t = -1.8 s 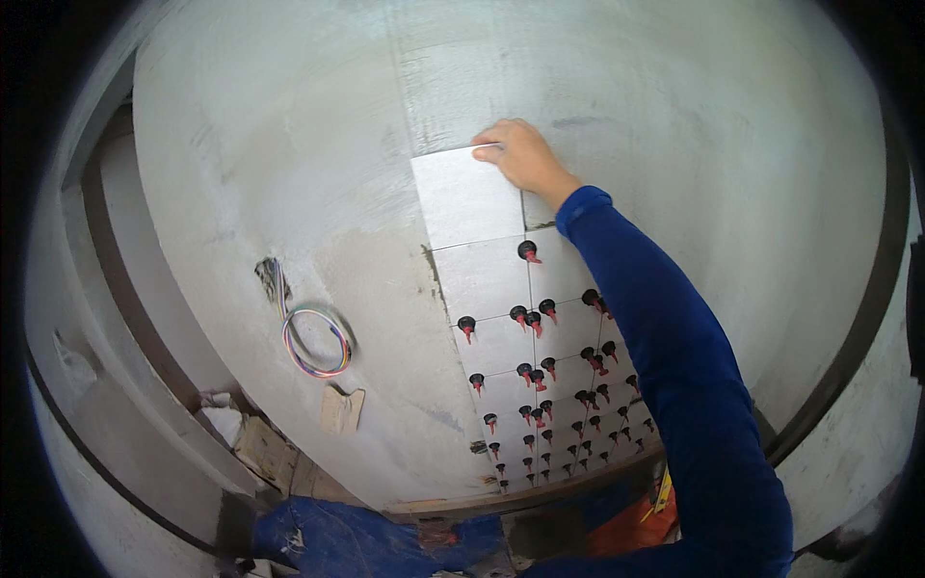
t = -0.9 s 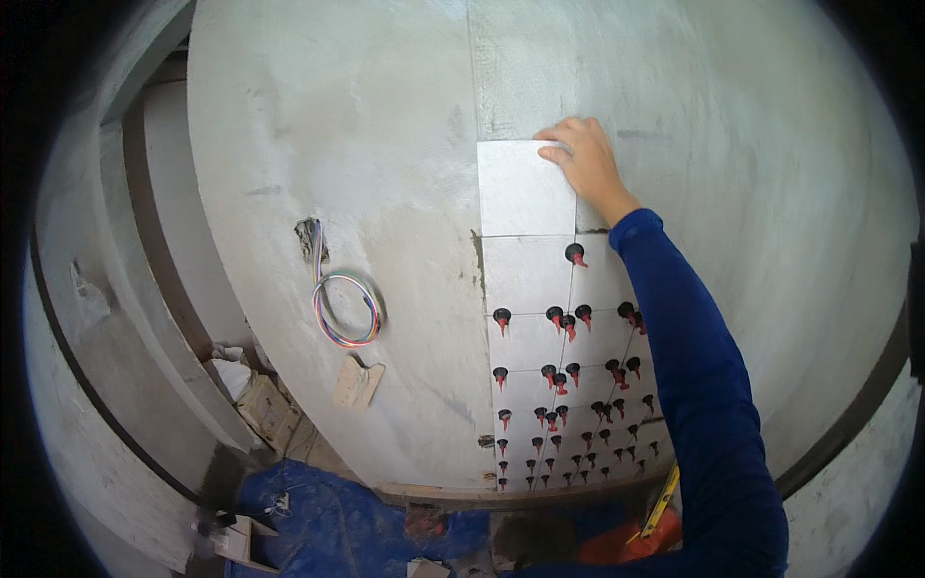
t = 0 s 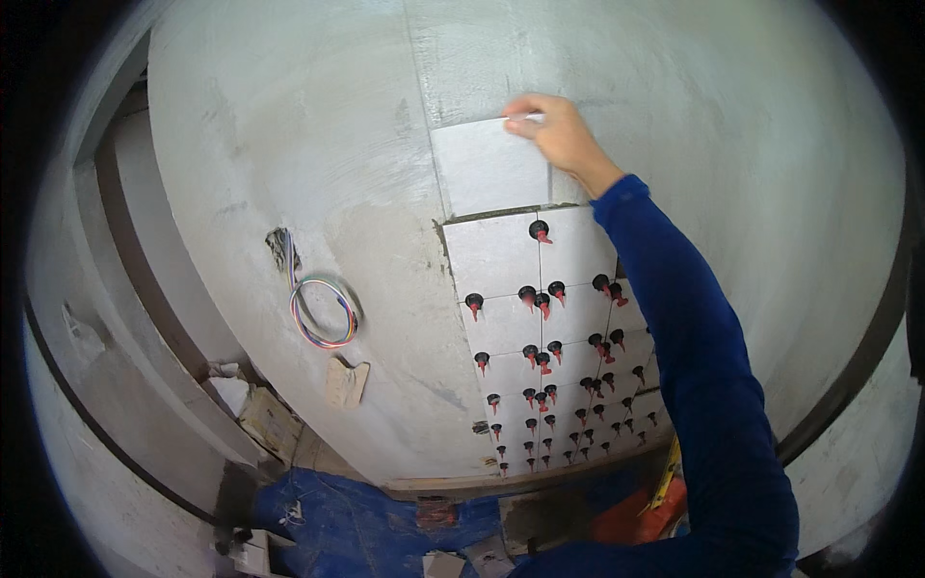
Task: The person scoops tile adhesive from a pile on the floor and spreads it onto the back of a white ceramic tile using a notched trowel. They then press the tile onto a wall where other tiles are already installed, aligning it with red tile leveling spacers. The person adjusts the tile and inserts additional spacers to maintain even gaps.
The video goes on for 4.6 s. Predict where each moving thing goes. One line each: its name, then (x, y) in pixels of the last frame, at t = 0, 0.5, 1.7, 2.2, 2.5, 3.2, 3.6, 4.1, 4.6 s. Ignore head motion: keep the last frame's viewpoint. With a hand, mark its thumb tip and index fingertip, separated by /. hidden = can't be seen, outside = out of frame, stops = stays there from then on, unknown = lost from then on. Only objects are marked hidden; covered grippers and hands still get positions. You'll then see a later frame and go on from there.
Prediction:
white square ceramic tile: (493, 168) (582, 390) outside (507, 565) (495, 550) (501, 533) (494, 536) (502, 527) (490, 532)
trowel with blue and white handle: hidden hidden (585, 549) (585, 549) (588, 547) (558, 548) (552, 532) (564, 514) (561, 527)
left hand: (433, 554)/(428, 560) (435, 515)/(434, 529) outside (482, 573)/(511, 554) (490, 558)/(517, 537) (474, 547)/(495, 515) (472, 546)/(489, 518) (476, 533)/(496, 511) (467, 541)/(483, 516)
right hand: (509, 124)/(509, 115) (599, 328)/(597, 326) outside (593, 562)/(600, 557) (588, 559)/(596, 551) (557, 556)/(561, 553) (550, 543)/(552, 542) (568, 526)/(568, 524) (561, 535)/(565, 533)

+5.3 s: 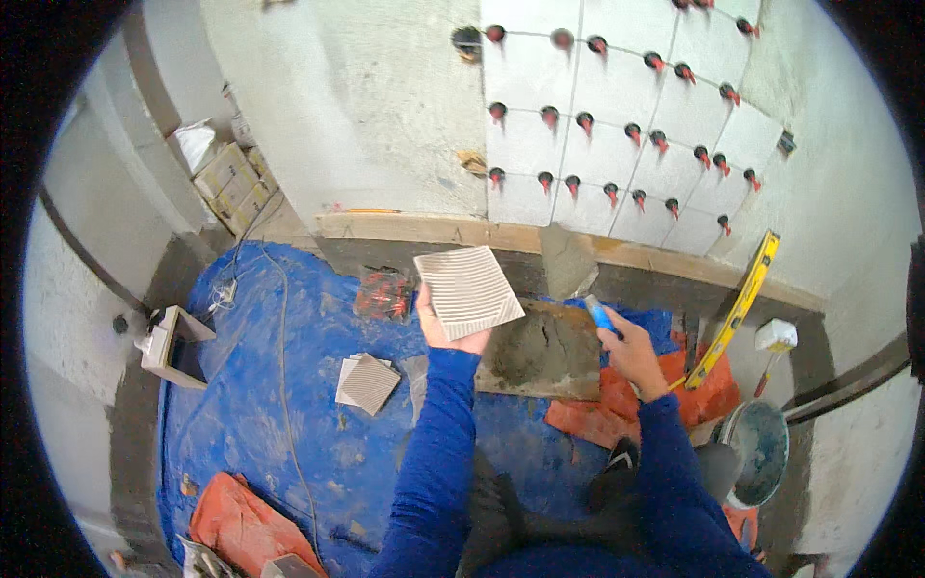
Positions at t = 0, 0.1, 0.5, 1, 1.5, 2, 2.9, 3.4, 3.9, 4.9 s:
white square ceramic tile: (468, 290) (474, 289) (481, 302) (482, 298) (472, 301) (489, 308) (458, 308) (444, 308) (501, 323) (489, 311)
trowel with blue and white handle: (587, 295) (595, 284) (527, 318) (543, 321) (577, 312) (577, 323) (559, 391) (572, 359) (597, 302) (576, 326)
left hand: (418, 281)/(453, 256) (423, 282)/(458, 255) (419, 300)/(457, 260) (407, 300)/(447, 263) (396, 299)/(439, 264) (407, 303)/(453, 269) unknown
right hand: (598, 337)/(602, 314) (611, 333)/(615, 302) (566, 362)/(554, 325) (590, 373)/(577, 334) (635, 349)/(616, 311) (594, 345)/(581, 307) (554, 400)/(559, 405) (575, 375)/(570, 373) (610, 335)/(612, 304) (614, 364)/(594, 317)

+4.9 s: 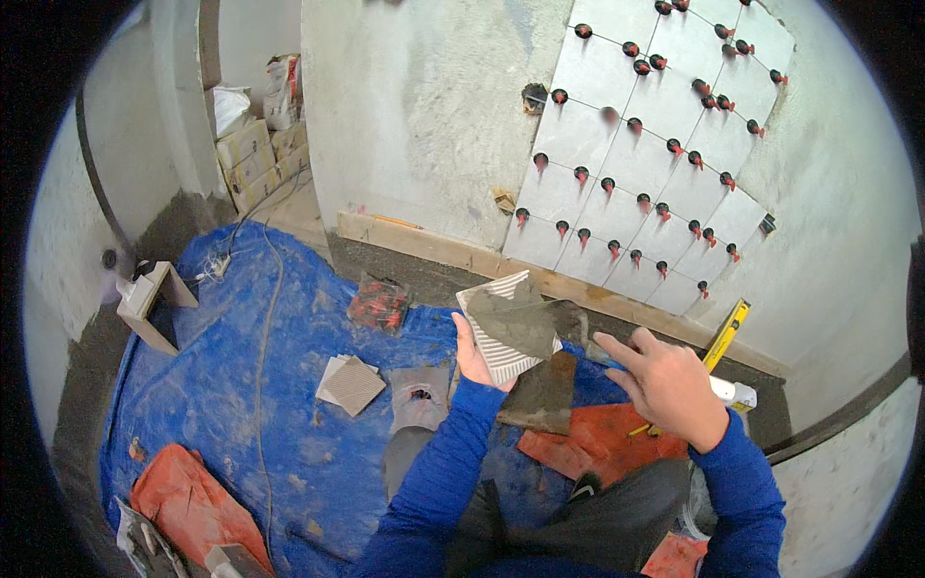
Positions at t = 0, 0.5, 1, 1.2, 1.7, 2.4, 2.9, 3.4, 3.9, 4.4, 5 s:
white square ceramic tile: (509, 327) (517, 327) (510, 327) (504, 327) (491, 319) (492, 318) (496, 317) (487, 319) (495, 316) (528, 329) (521, 324)
trowel with blue and white handle: (590, 344) (613, 311) (592, 358) (610, 321) (606, 353) (585, 362) (622, 337) (571, 401) (626, 334) (617, 312) (635, 300)
left hand: (452, 312)/(498, 288) (457, 313)/(505, 288) (458, 314)/(498, 289) (448, 314)/(489, 290) (433, 314)/(472, 287) (434, 313)/(473, 285) (438, 308)/(482, 285) (423, 316)/(463, 287) (429, 305)/(472, 282) (463, 309)/(512, 291) (455, 310)/(506, 287)
right hand: (619, 375)/(608, 336) (651, 338)/(638, 302) (617, 362)/(603, 369) (646, 340)/(631, 315) (631, 382)/(625, 353) (617, 378)/(607, 356) (651, 351)/(641, 326) (584, 422)/(590, 396) (651, 363)/(647, 331) (654, 335)/(643, 307) (664, 315)/(667, 298)

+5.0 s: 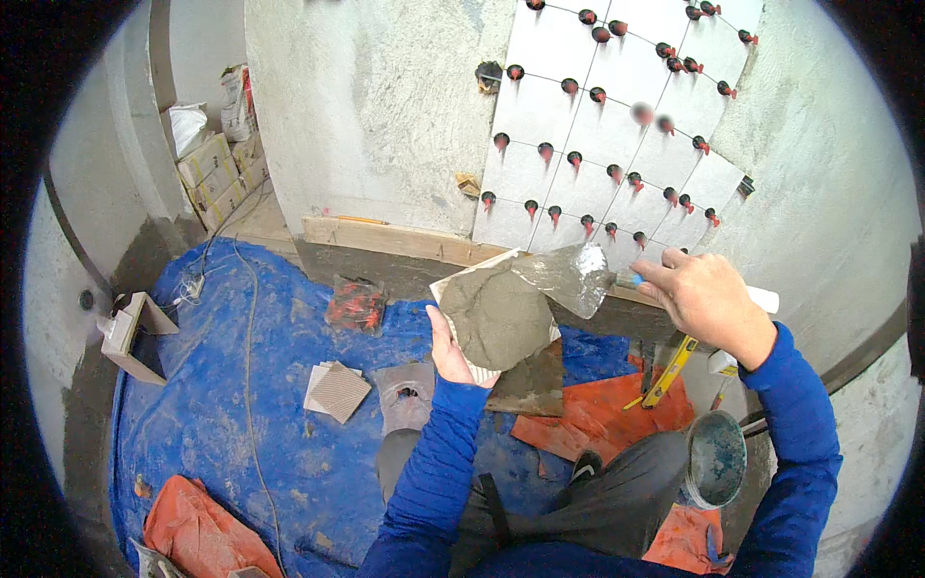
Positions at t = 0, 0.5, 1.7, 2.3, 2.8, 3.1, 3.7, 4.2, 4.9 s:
white square ceramic tile: (496, 314) (484, 311) (479, 318) (463, 308) (478, 315) (486, 318) (475, 326) (478, 301) outside
trowel with blue and white handle: (613, 277) (591, 333) (570, 355) (605, 375) (631, 329) (603, 322) (534, 419) (563, 417) (563, 417)
left hand: (426, 306)/(476, 276) (422, 309)/(463, 275) (422, 314)/(459, 284) (397, 312)/(432, 278) unknown
right hand: (646, 291)/(648, 271) (627, 326)/(630, 351) (604, 363)/(596, 352) (628, 411)/(629, 381) (661, 365)/(662, 330) (615, 349)/(614, 337) (533, 428)/(538, 423) (561, 326)/(557, 308) (774, 23)/(747, 6)

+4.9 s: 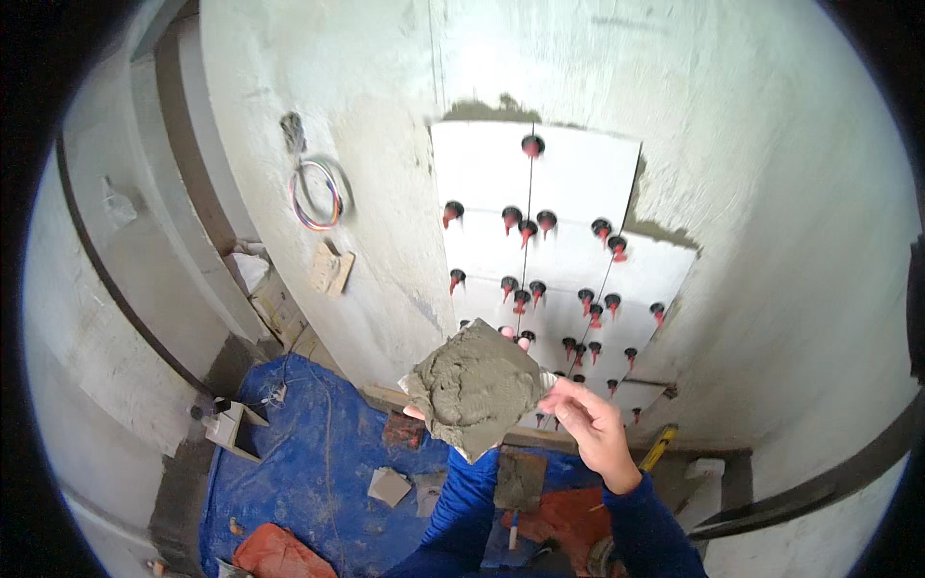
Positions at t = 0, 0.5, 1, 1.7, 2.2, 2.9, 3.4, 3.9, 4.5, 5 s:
white square ceramic tile: (476, 387) (480, 80) (488, 52) (466, 82) (462, 256) (497, 378) (523, 357) (515, 357) (567, 331) (587, 348)
left hand: (399, 417)/(477, 332) (529, 77)/(383, 66) (562, 54)/(415, 20) (448, 49)/(385, 80) (382, 276)/(433, 213) (418, 350)/(525, 312) (453, 333)/(522, 307) (451, 355)/(498, 313) (517, 353)/(493, 292) (591, 394)/(531, 311)
right hand: (563, 416)/(560, 384) (688, 357)/(693, 324) (710, 415)/(712, 391) (714, 417)/(729, 393) (589, 353)/(623, 316) (573, 451)/(589, 405) (563, 499)/(566, 440) (565, 439)/(631, 348) (598, 403)/(656, 323) (607, 419)/(691, 332)

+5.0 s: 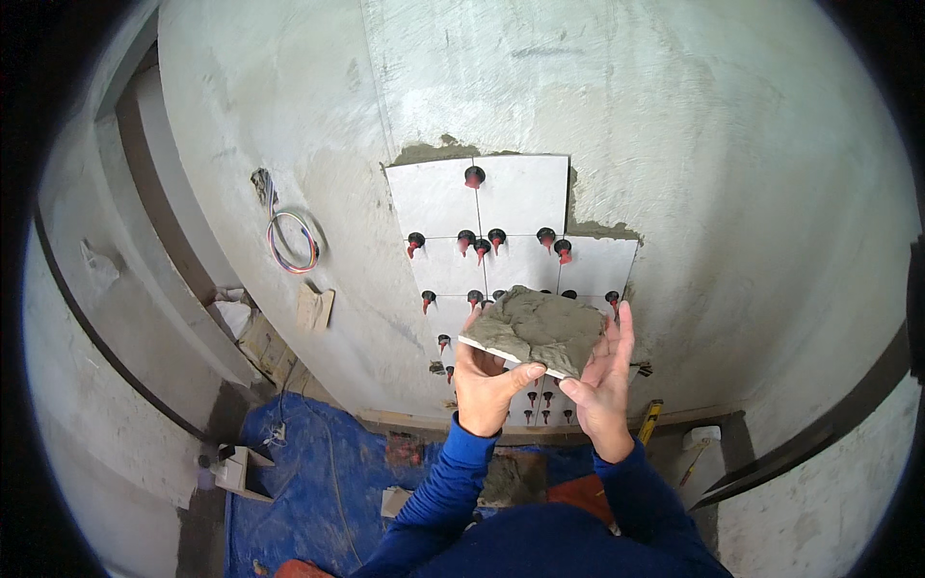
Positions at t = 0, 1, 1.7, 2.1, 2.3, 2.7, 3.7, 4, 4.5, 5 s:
white square ceramic tile: (533, 331) (558, 335) (524, 320) (469, 283) (435, 242) (408, 111) (411, 117) (413, 117) stops
left hand: (542, 366)/(486, 309) (482, 343)/(496, 307) (466, 356)/(463, 285) (451, 339)/(402, 251) (428, 270)/(361, 216) (455, 107)/(332, 92) (457, 115)/(364, 85) (459, 115)/(369, 85) (464, 113)/(373, 86) (469, 115)/(378, 88)
right hand: (558, 383)/(626, 303) (596, 415)/(647, 305) (587, 389)/(608, 283) (558, 341)/(563, 233) (530, 294)/(548, 204) (604, 344)/(626, 304) (685, 434)/(697, 428) (683, 433)/(695, 428) (680, 434)/(693, 428) (675, 432)/(687, 425)

